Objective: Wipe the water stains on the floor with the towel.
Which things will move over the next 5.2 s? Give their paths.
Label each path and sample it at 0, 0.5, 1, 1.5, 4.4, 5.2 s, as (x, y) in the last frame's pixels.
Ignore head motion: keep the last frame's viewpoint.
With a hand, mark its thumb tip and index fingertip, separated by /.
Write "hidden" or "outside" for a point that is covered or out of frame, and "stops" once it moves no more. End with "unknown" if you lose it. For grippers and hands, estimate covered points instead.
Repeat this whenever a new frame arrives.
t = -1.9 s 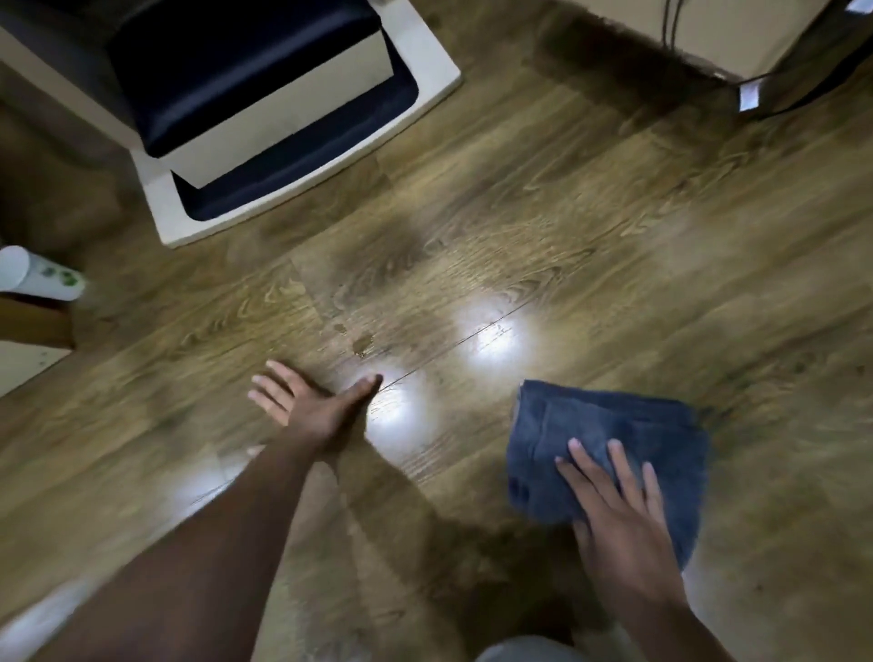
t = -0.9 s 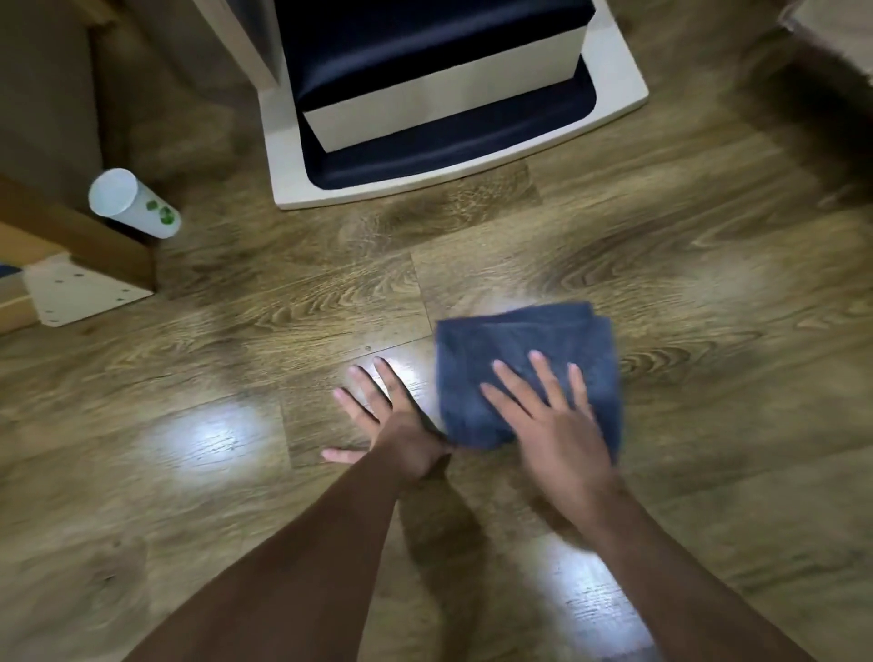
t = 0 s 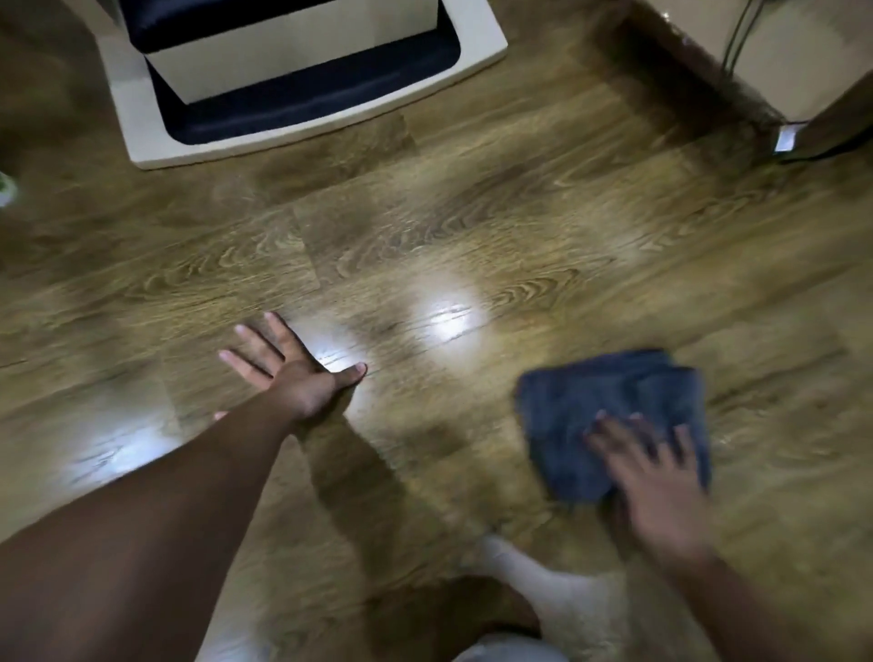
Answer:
blue towel: (614, 423) (549, 483) (852, 495) (545, 516) (666, 486) (682, 652)
left hand: (379, 368)/(275, 317) (376, 365)/(273, 318) (555, 415)/(504, 323) (556, 408)/(505, 323) (550, 353)/(496, 316) (784, 547)/(767, 478)
right hand: (622, 483)/(594, 428) (529, 544)/(510, 490) (820, 538)/(839, 492) (510, 574)/(509, 515) (623, 470)/(660, 424) (635, 634)/(681, 586)

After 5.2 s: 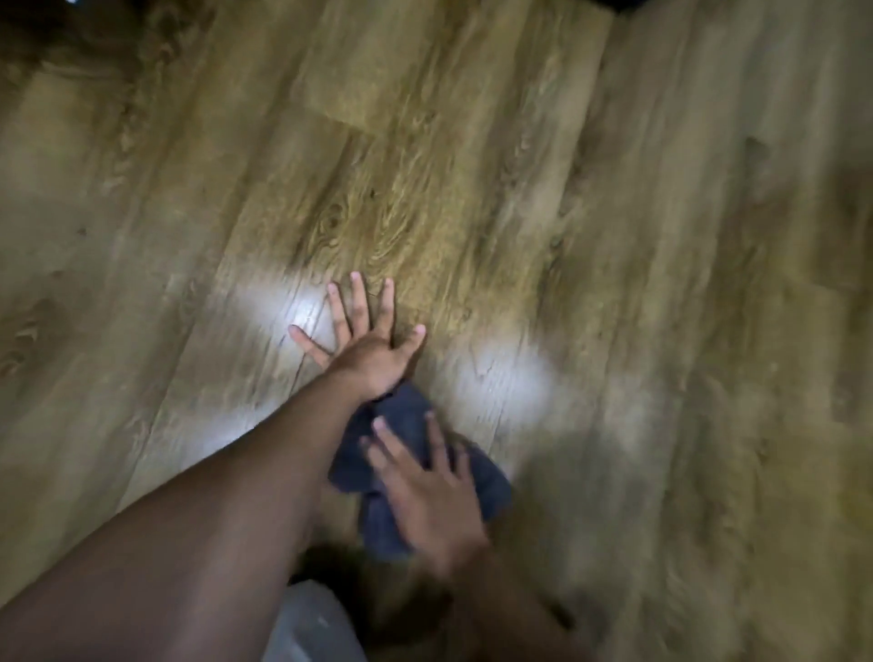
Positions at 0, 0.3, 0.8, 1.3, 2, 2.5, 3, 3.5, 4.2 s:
blue towel: (413, 471) (662, 374) (510, 516) (695, 416) (722, 455) (711, 612) (708, 627) outside (680, 657)
left hand: (424, 327)/(390, 285) (427, 333)/(390, 283) (554, 379)/(517, 337) (557, 455)/(523, 343) (551, 442)/(529, 343) (645, 526)/(639, 498) (635, 532)/(626, 497) (633, 531)/(626, 495) (638, 508)/(641, 487)
right hand: (383, 491)/(371, 433) (655, 366)/(697, 343) (482, 525)/(482, 475) (676, 396)/(705, 369) (712, 439)/(746, 413) (697, 606)/(710, 566) (673, 617)/(716, 582) outside (658, 658)/(689, 619)

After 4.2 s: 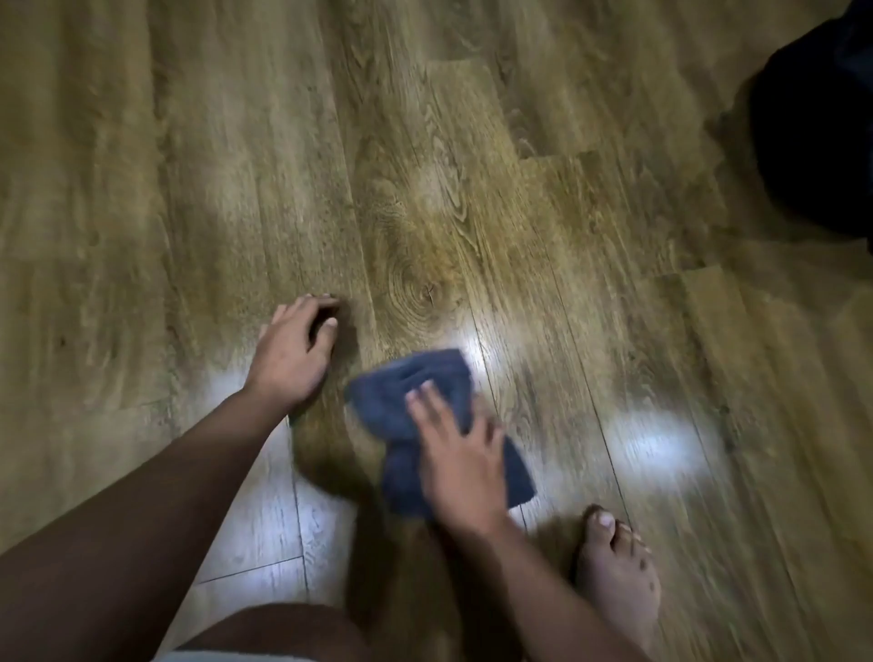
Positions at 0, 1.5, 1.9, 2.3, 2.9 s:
blue towel: (436, 431) (219, 488) (283, 369) (244, 388) (197, 399)
left hand: (331, 319)/(336, 302) (23, 549)/(5, 557) (19, 550)/outside outside outside
right hand: (427, 447)/(417, 389) (195, 530)/(161, 470) (266, 372)/(247, 324) (210, 402)/(203, 349) (174, 404)/(155, 357)

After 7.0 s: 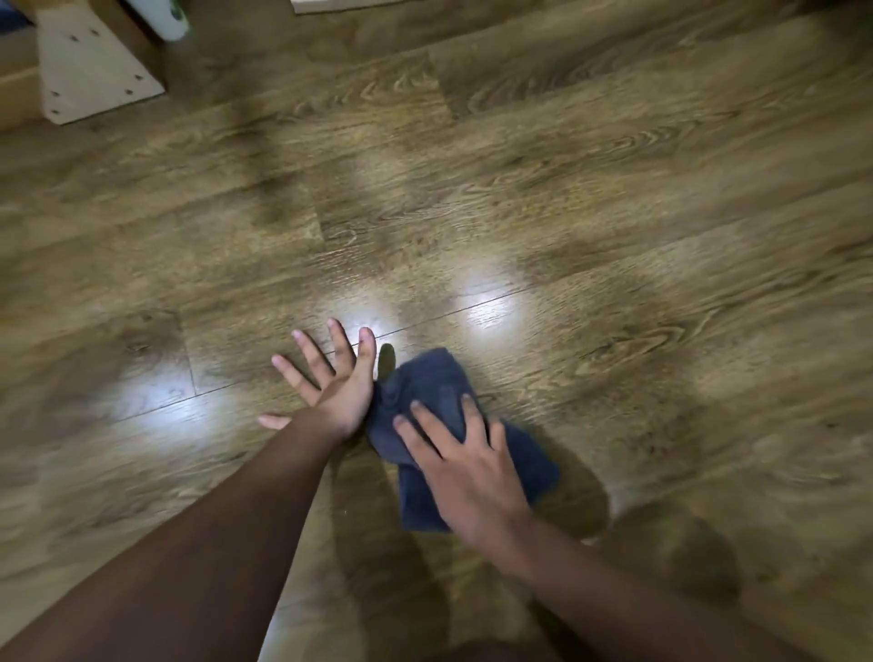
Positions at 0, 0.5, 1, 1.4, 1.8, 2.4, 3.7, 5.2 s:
blue towel: hidden (463, 245) (494, 481) (460, 457) (363, 236) (376, 332) (521, 458) (669, 651)
left hand: (361, 334)/(338, 321) (366, 337)/(338, 324) (377, 345)/(342, 316) (287, 340)/(251, 329) (277, 337)/(248, 331) (271, 336)/(249, 332) (437, 302)/(412, 278) (792, 503)/(732, 428)

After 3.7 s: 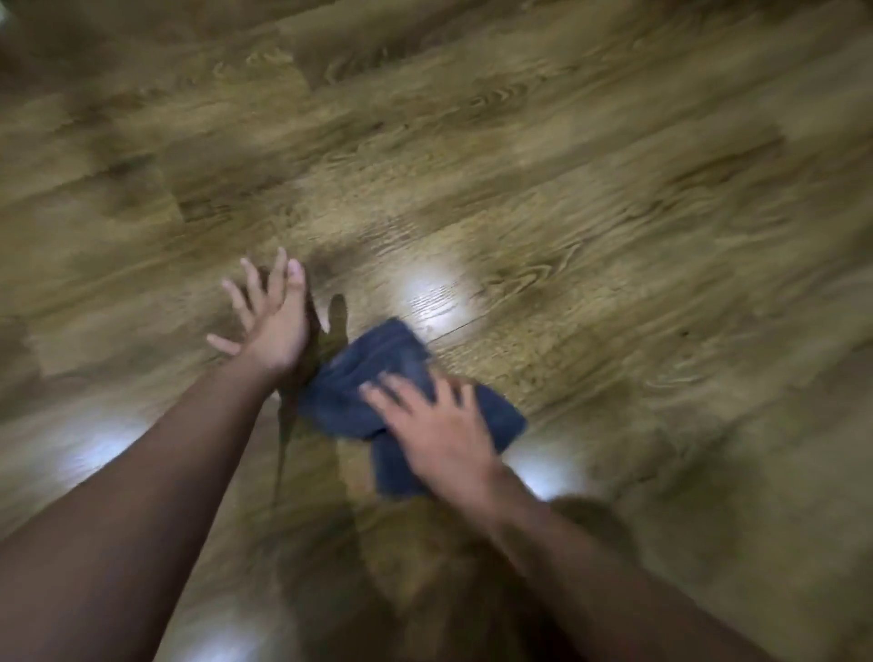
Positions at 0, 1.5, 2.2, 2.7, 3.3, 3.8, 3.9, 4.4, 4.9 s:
blue towel: (406, 407) (566, 562) outside outside outside outside outside outside outside
left hand: (300, 264)/(280, 248) (649, 402)/(605, 351) (641, 412)/(605, 359) (671, 429)/(595, 359) outside/(852, 593) outside/(838, 584) outside/(822, 573) outside (859, 574)/(849, 538)
right hand: (403, 421)/(371, 381) (539, 572)/(537, 525) (789, 655)/(846, 634) outside outside outside outside outside outside

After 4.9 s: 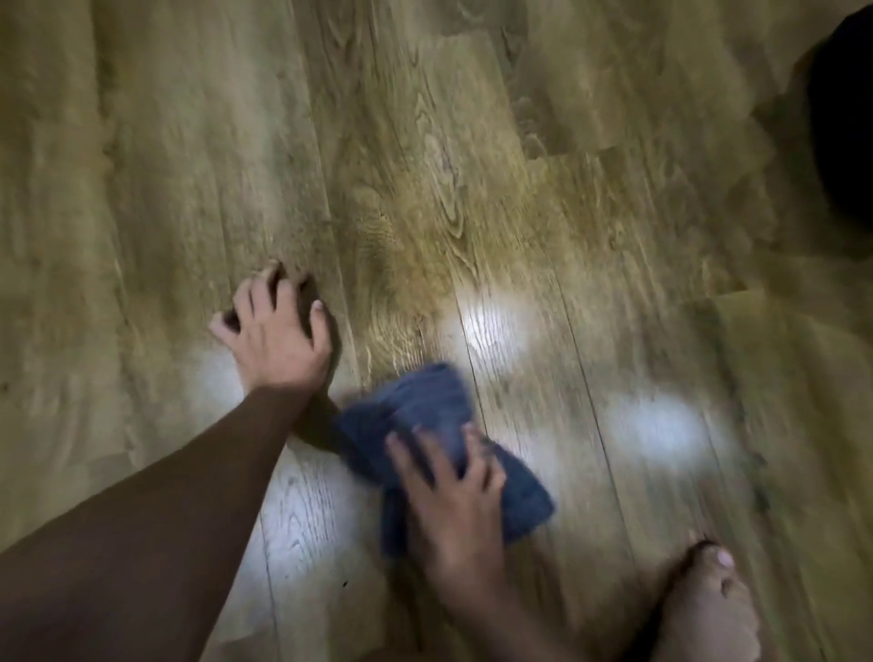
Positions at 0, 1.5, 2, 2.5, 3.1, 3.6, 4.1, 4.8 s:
blue towel: (436, 460) (318, 421) (314, 413) (340, 172) (308, 454) (296, 86) (277, 294) (209, 381)
left hand: (312, 306)/(294, 290) (167, 333)/(154, 339) (148, 311)/(141, 300) (145, 314)/(146, 298) (151, 318)/(151, 299) (157, 322)/(149, 298) (158, 320)/(149, 297) outside
right hand: (404, 497)/(388, 438) (322, 428)/(268, 406) (308, 451)/(262, 415) (327, 173)/(308, 137) (334, 486)/(273, 473) (273, 86)/(271, 50) (296, 317)/(230, 294) (203, 414)/(168, 406)

